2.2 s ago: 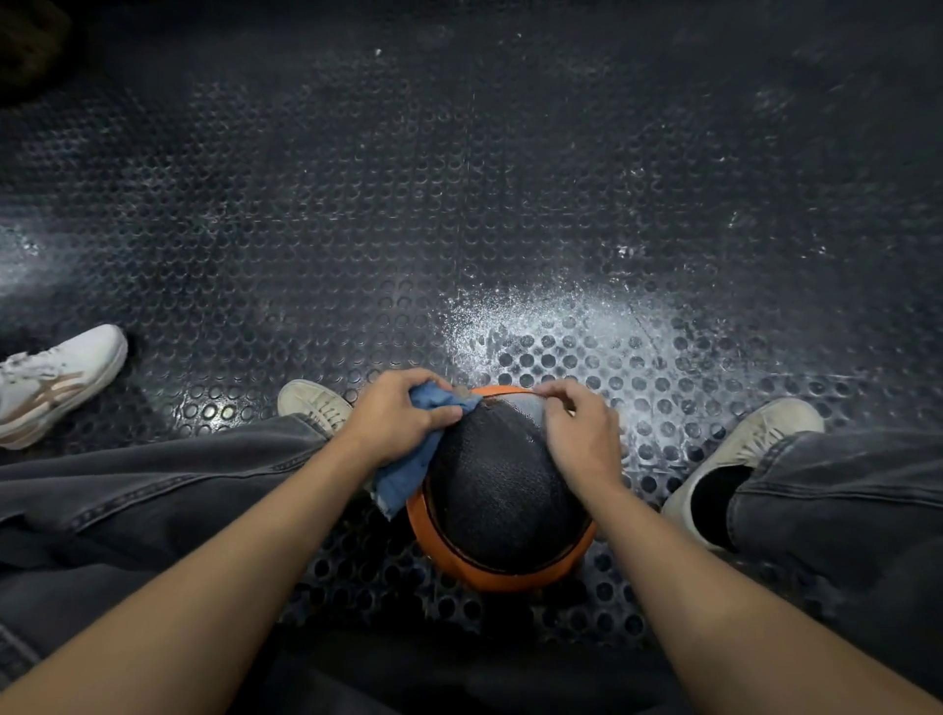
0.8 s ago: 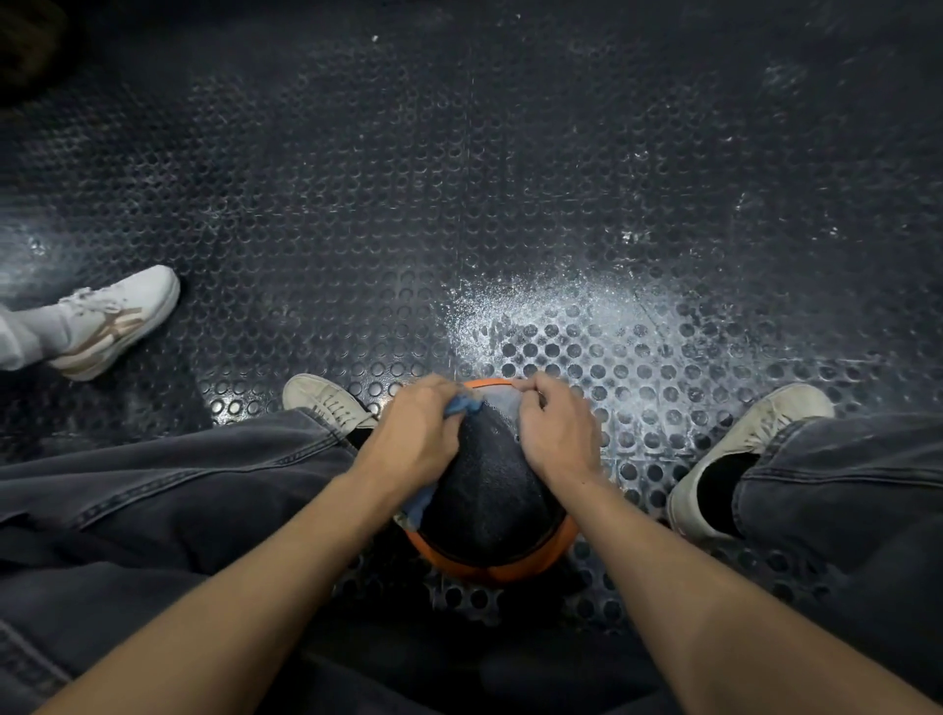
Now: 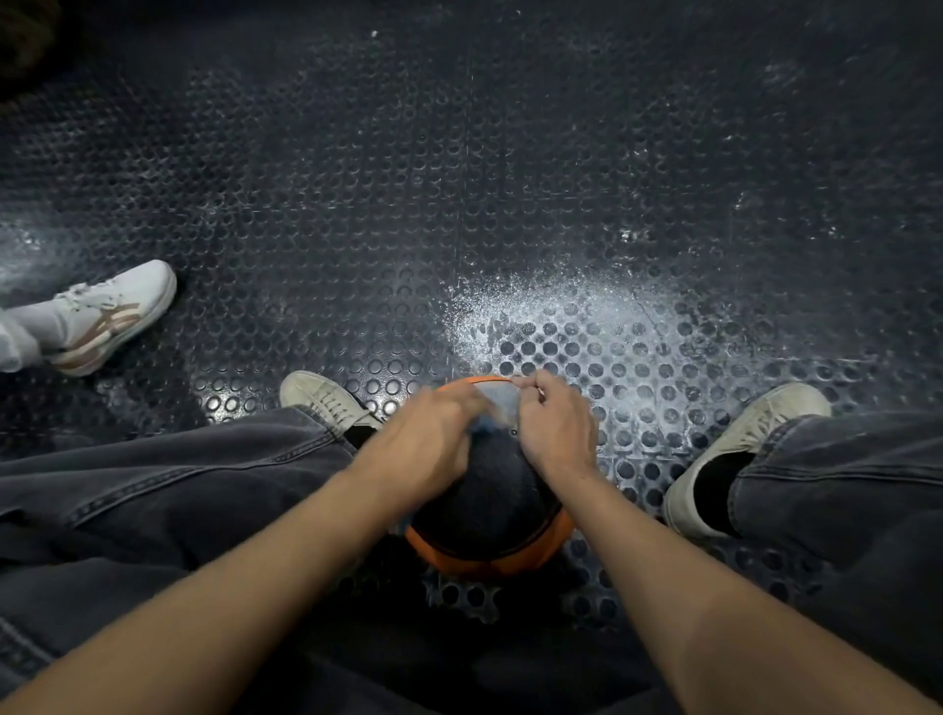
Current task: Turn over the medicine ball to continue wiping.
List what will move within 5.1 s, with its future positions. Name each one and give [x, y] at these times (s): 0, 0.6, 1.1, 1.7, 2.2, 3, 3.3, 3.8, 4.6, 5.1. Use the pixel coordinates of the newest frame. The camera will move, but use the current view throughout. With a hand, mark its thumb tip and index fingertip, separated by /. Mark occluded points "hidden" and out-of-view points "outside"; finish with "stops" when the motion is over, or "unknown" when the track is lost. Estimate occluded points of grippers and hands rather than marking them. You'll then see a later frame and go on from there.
orange and black medicine ball: [489, 478] [490, 478] [484, 479] [492, 476] [518, 460] [564, 455] [566, 452] [573, 455] [569, 468] [580, 468]
blue and grey cleaning cloth: [480, 419] [483, 416] [438, 401] [426, 430] [420, 439] [534, 432] [541, 435] [566, 423] [566, 407] [565, 436]
left hand: [456, 420]/[492, 415] [463, 415]/[495, 410] [426, 391]/[454, 386] [436, 375]/[445, 366] [418, 395]/[433, 390] [540, 434]/[517, 405] [549, 452]/[550, 404] [556, 422]/[584, 395] [567, 399]/[584, 396] [572, 435]/[594, 426]
right hand: [529, 384]/[512, 390] [534, 381]/[517, 389] [525, 384]/[506, 380] [581, 392]/[571, 396] [581, 373]/[556, 425] [593, 349]/[600, 351] [596, 345]/[594, 352] [587, 350]/[585, 360] [604, 356]/[601, 383] [613, 355]/[612, 388]

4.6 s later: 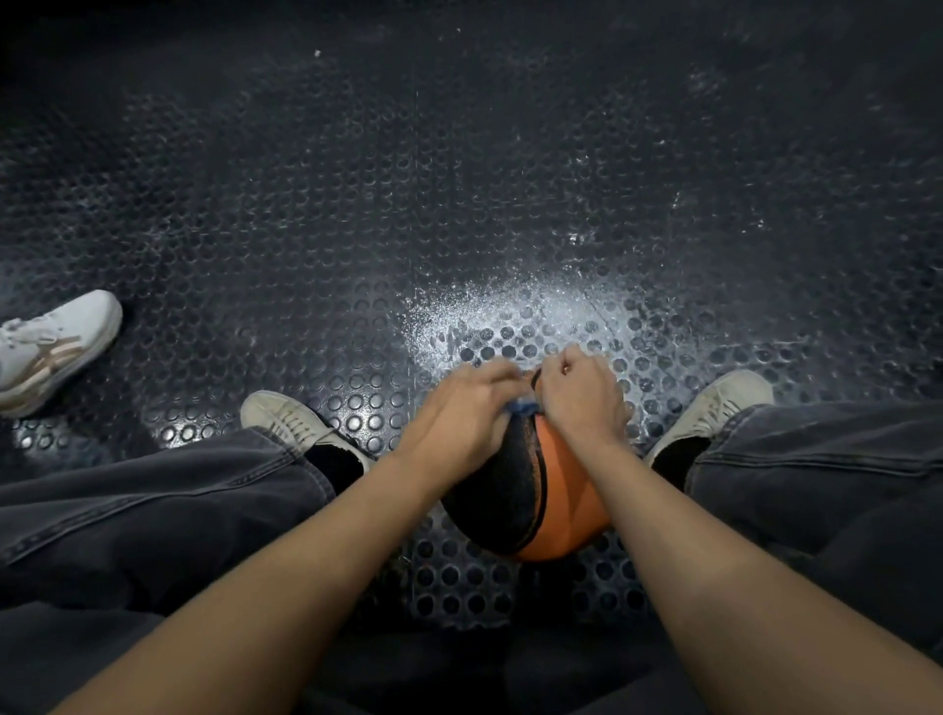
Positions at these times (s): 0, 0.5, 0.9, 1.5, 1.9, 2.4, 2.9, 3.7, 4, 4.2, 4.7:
orange and black medicine ball: [528, 466] [538, 465] [541, 468] [539, 474] [554, 468] [557, 462] [549, 460] [553, 490] [550, 500] [546, 499] [540, 500]
blue and grey cleaning cloth: [517, 407] [518, 435] [515, 448] [504, 436] [524, 437] [527, 438] [528, 444] [488, 441] [503, 460] [510, 451] [480, 431]
left hand: [517, 399]/[534, 394] [524, 434]/[545, 423] [523, 445]/[543, 440] [515, 436]/[529, 427] [541, 436]/[551, 437] [530, 437]/[546, 432] [527, 443]/[549, 438] [512, 429]/[507, 433] [516, 453]/[517, 456] [524, 443]/[526, 448] [490, 424]/[497, 421]
right hand: [554, 355]/[551, 381] [562, 353]/[563, 385] [557, 358]/[558, 387] [546, 357]/[541, 384] [566, 353]/[566, 383] [577, 348]/[580, 381] [577, 348]/[573, 373] [559, 377]/[577, 400] [558, 383]/[566, 399] [565, 385]/[584, 389] [562, 393]/[566, 395]

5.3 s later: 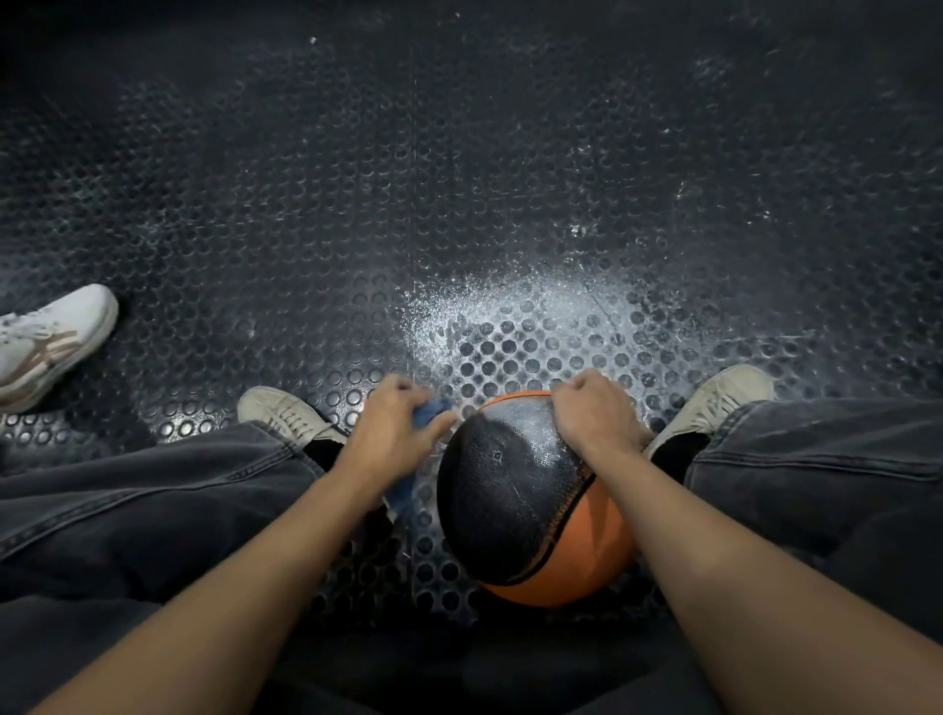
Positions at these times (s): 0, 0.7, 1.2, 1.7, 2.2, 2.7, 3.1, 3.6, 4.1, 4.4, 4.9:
blue and grey cleaning cloth: [417, 433] [476, 444] [465, 430] [499, 434] [461, 416] [475, 411] [496, 405] [511, 415] [516, 412] [526, 423] [517, 402]
left hand: [459, 412]/[448, 404] [510, 473]/[518, 433] [488, 415]/[483, 406] [498, 446]/[511, 432] [474, 399]/[482, 395] [479, 406]/[480, 430] [507, 398]/[510, 421] [521, 411]/[523, 422] [526, 409]/[533, 408] [520, 423]/[524, 421] [525, 400]/[524, 391]
right hand: [563, 387]/[562, 395] [563, 377]/[572, 389] [529, 381]/[521, 393] [544, 376]/[539, 405] [540, 376]/[538, 405] [547, 391]/[547, 409] [568, 393]/[567, 430] [560, 394]/[562, 429] [551, 390]/[545, 424] [551, 392]/[550, 424] [557, 398]/[551, 423]

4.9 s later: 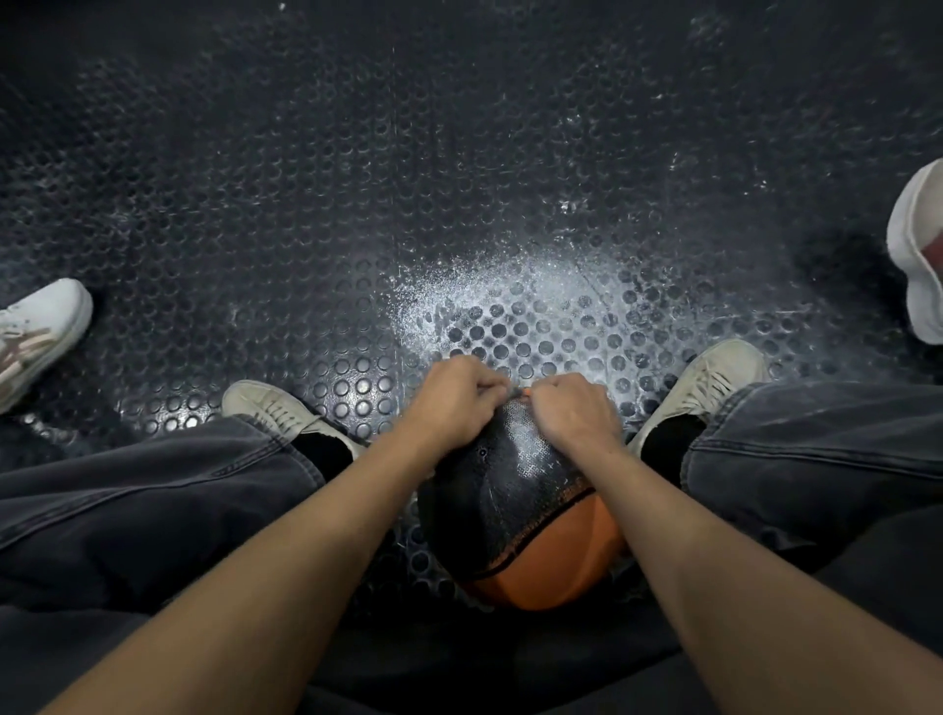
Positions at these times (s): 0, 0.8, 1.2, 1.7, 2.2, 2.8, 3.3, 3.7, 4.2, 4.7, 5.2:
orange and black medicine ball: [522, 500] [507, 499] [501, 499] [506, 504] [509, 502] [505, 502] [511, 504] [519, 502] [506, 504] [511, 505] [501, 502]
blue and grey cleaning cloth: [505, 392] [480, 404] [466, 402] [471, 408] [464, 434] [385, 467] [470, 437] [477, 450] [461, 428] [447, 481] [473, 429]
left hand: [514, 389]/[513, 380] [478, 401]/[490, 394] [468, 395]/[479, 387] [476, 400]/[482, 394] [472, 427]/[478, 415] [438, 432]/[411, 404] [457, 451]/[482, 440] [490, 485]/[490, 455] [459, 433]/[462, 441] [500, 515]/[506, 514] [467, 436]/[478, 444]
right hand: [548, 386]/[541, 412] [532, 382]/[532, 414] [525, 375]/[518, 398] [527, 382]/[508, 385] [517, 379]/[511, 406] [514, 380]/[505, 403] [525, 381]/[516, 404] [531, 377]/[524, 397] [515, 379]/[509, 403] [520, 378]/[518, 401] [528, 381]/[520, 400]

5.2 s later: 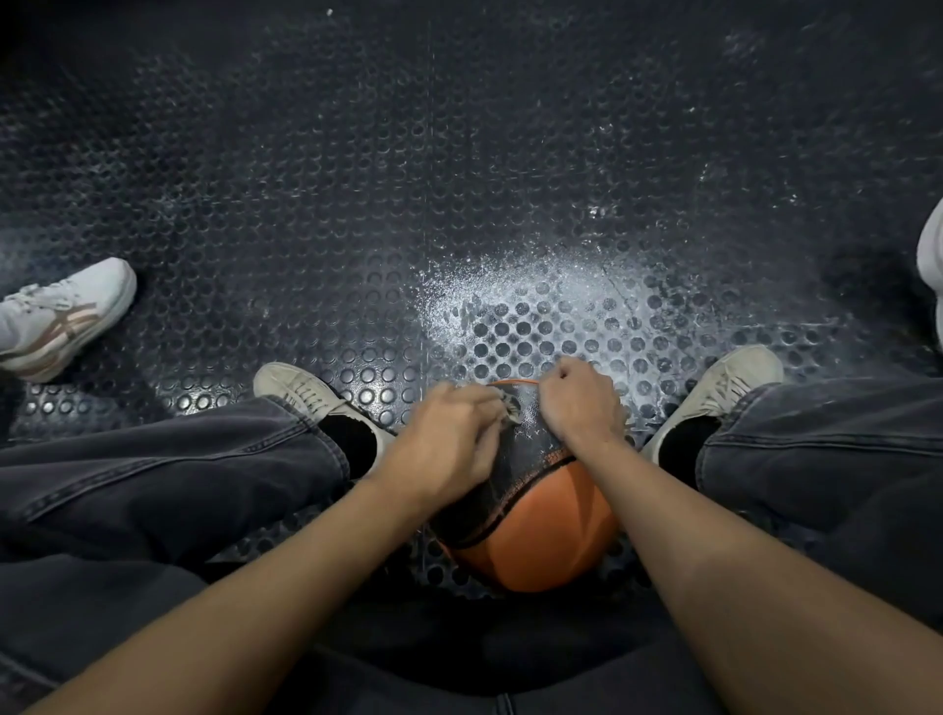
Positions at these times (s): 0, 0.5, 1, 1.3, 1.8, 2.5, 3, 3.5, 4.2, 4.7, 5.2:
blue and grey cleaning cloth: [502, 413] [533, 460] [509, 408] [496, 395] [437, 395] [471, 449] [480, 443] [503, 479] [498, 462] [487, 402] [505, 441]
left hand: [496, 419]/[506, 428] [518, 485]/[530, 487] [512, 427]/[521, 439] [485, 401]/[491, 417] [441, 344]/[446, 351] [496, 406]/[491, 397] [497, 421]/[518, 405] [512, 499]/[539, 496] [518, 454]/[540, 441] [479, 416]/[469, 430] [509, 445]/[519, 427]
right hand: [555, 373]/[546, 390] [561, 373]/[553, 386] [565, 376]/[557, 385] [547, 371]/[542, 388] [542, 370]/[539, 388] [541, 371]/[538, 389] [544, 371]/[542, 389] [539, 371]/[541, 390] stops

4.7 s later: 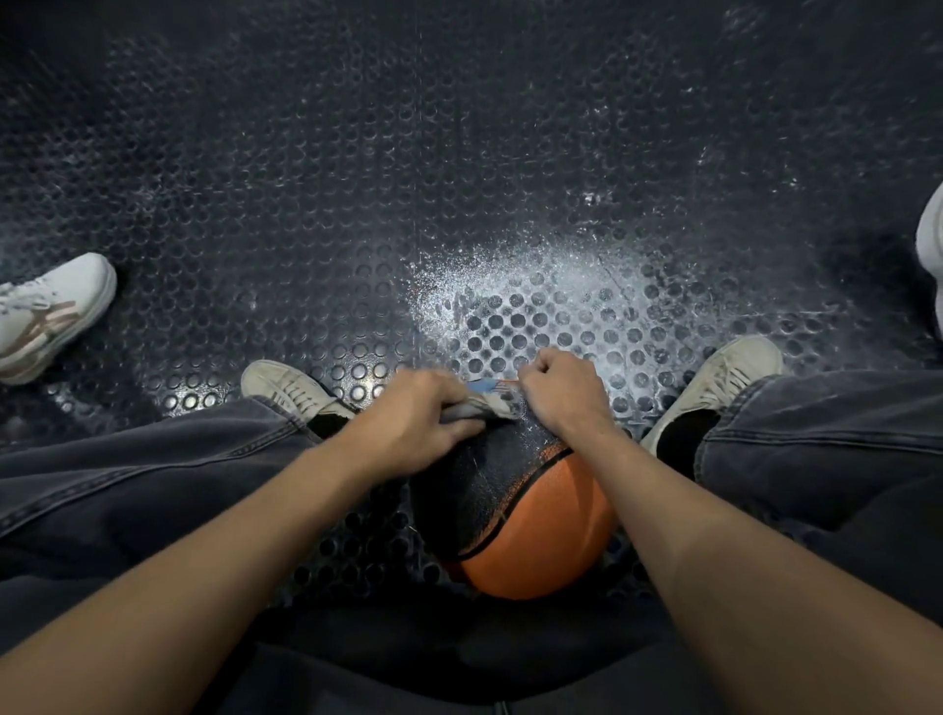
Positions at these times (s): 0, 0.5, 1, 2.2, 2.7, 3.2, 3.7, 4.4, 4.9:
orange and black medicine ball: [514, 491] [521, 490] [513, 492] [519, 487] [519, 488] [500, 487] stops
blue and grey cleaning cloth: [480, 401] [500, 441] [483, 397] [423, 469] [511, 431] [422, 492] [401, 464] [406, 469] [406, 462]
left hand: [472, 416]/[462, 431] [504, 446]/[514, 427] [498, 401]/[490, 426] [472, 377]/[473, 401] [518, 424]/[524, 442] [490, 415]/[494, 426] [452, 370]/[453, 382] [468, 376]/[469, 396] [465, 376]/[470, 381]
right hand: [523, 366]/[530, 381] [530, 366]/[533, 382] [519, 369]/[522, 382] [538, 371]/[544, 399] [537, 369]/[543, 398] [528, 372]/[522, 397] [509, 369]/[513, 397] stops

